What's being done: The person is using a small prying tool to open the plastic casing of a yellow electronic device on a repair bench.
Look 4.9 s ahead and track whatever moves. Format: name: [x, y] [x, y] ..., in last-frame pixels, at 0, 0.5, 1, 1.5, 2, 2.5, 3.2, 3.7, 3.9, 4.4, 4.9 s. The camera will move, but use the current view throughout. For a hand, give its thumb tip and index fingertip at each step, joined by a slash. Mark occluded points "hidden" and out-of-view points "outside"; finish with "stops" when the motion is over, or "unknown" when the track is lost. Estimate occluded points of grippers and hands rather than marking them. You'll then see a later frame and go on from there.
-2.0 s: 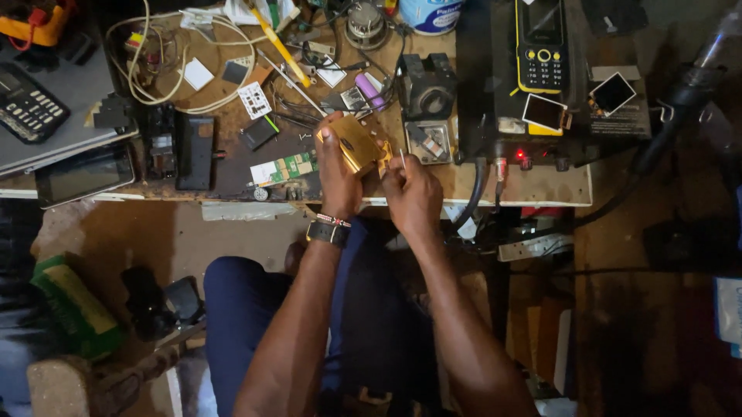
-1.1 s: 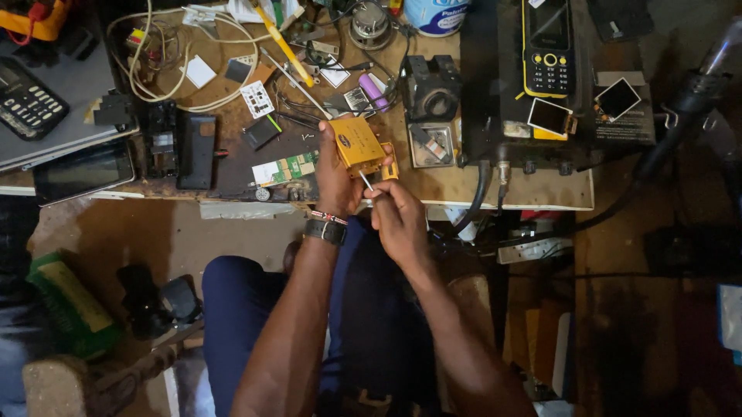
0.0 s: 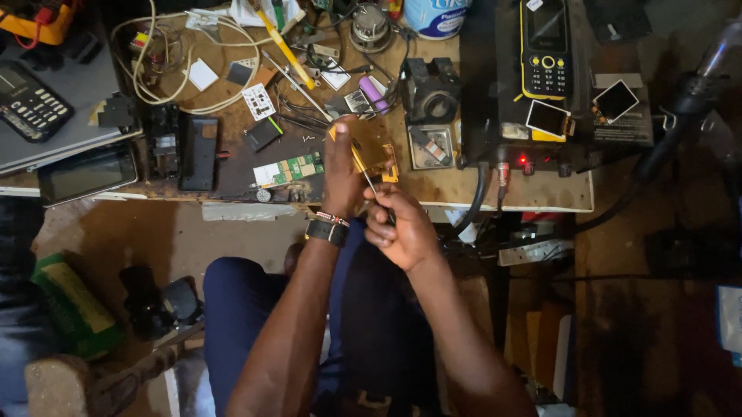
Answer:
right hand: [377, 197]/[367, 192] [374, 187]/[373, 186] [371, 182]/[372, 185] [376, 184]/[374, 183] [381, 183]/[372, 196] [375, 185]/[372, 182] [381, 187]/[376, 185] [384, 189]/[375, 188] [383, 186]/[375, 181] [383, 180]/[377, 180] [386, 186]/[384, 179]

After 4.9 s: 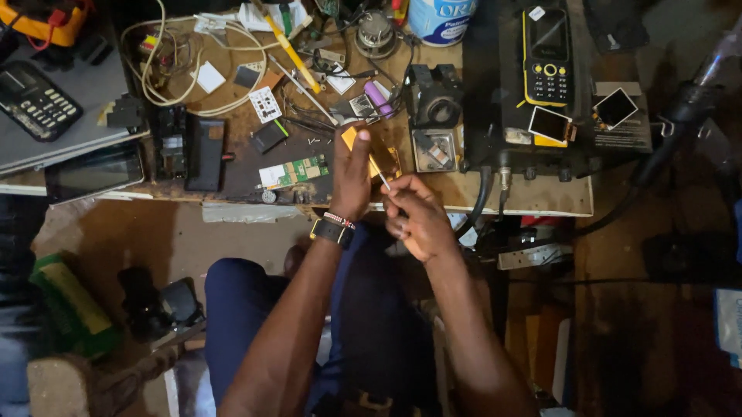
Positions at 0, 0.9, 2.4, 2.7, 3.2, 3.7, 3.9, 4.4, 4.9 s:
right hand: [390, 192]/[388, 185] [391, 192]/[385, 192] [391, 190]/[381, 195] [389, 190]/[382, 177] [394, 189]/[385, 200] [388, 185]/[379, 190] [393, 186]/[381, 199] stops

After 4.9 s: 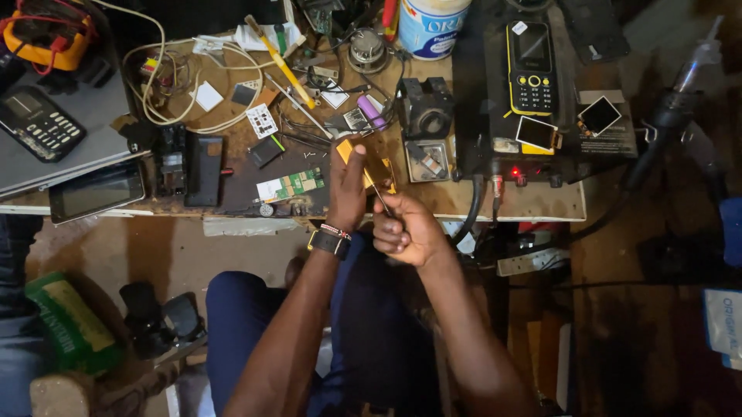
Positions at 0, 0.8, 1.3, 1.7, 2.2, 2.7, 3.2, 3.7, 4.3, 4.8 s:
right hand: [384, 198]/[376, 207] [387, 195]/[382, 195] [389, 194]/[381, 200] [389, 196]/[384, 219] [385, 191]/[371, 205] [384, 197]/[390, 218] [381, 192]/[372, 205] [379, 194]/[372, 201] stops

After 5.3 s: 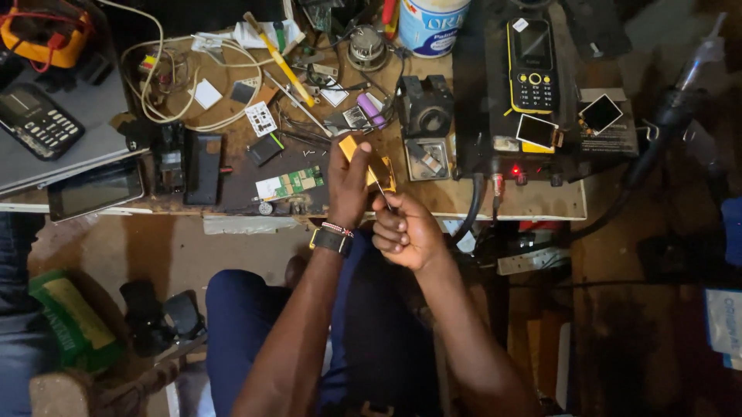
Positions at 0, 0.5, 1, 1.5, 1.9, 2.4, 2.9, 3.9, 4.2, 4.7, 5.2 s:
small black-handled screwdriver: [386, 202] [379, 192] [385, 193] [382, 191] [399, 187] [403, 188] [383, 193] [380, 192] [380, 193] [391, 206] [384, 198]
left hand: [366, 146]/[360, 135] [362, 143]/[359, 135] [369, 147]/[364, 138] [358, 145]/[355, 135] [362, 148]/[353, 135] [359, 148]/[352, 135] [339, 138]/[330, 134] [342, 144]/[342, 130] [341, 144]/[342, 130] [361, 150]/[358, 138] [357, 148]/[353, 136]
right hand: [387, 197]/[375, 204] [378, 196]/[370, 195] [386, 194]/[384, 196] [383, 194]/[381, 196] [384, 187]/[380, 189] [377, 191]/[384, 185] [385, 200]/[376, 190] [385, 199]/[373, 195] [384, 200]/[372, 196] [395, 207]/[387, 202] [389, 203]/[382, 200]

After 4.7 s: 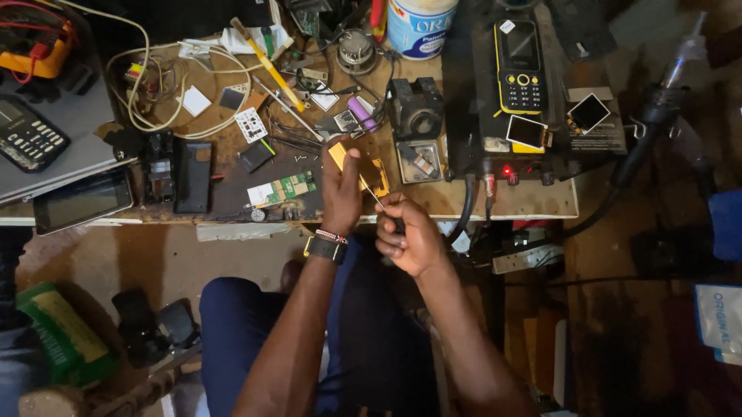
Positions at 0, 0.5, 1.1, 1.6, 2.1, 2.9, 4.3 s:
small black-handled screwdriver: [383, 207] [376, 199] [376, 199] [379, 209] [375, 195] [372, 190] [389, 186]
right hand: [386, 208]/[379, 204] [380, 204]/[373, 201] [377, 200]/[370, 200] [379, 200]/[367, 204] [376, 200]/[373, 201] [379, 201]/[371, 193] [375, 188]/[375, 195]

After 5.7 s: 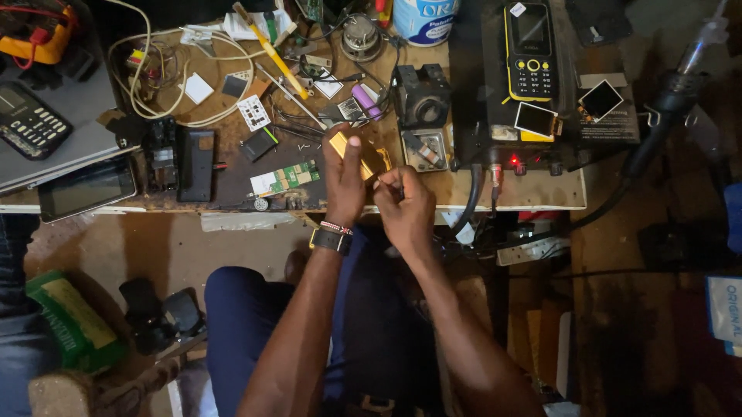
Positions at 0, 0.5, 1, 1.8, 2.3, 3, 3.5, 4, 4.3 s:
small black-handled screwdriver: [392, 180] [412, 170] [370, 195] [361, 193] [364, 194] [369, 192] [373, 193] [378, 204] [374, 196]
left hand: [345, 141]/[340, 127] [333, 139]/[327, 128] [328, 136]/[316, 144] [331, 136]/[355, 128] [336, 136]/[341, 119] [331, 138]/[348, 127] [340, 137]/[351, 127] [346, 135]/[351, 125] [354, 137]/[357, 127]
right hand: [381, 182]/[384, 180] [404, 173]/[403, 162] [379, 199]/[368, 198] [369, 198]/[361, 194] [370, 199]/[361, 197] [376, 195]/[365, 194] [377, 196]/[372, 191] [378, 192]/[361, 203] [375, 194]/[366, 202]

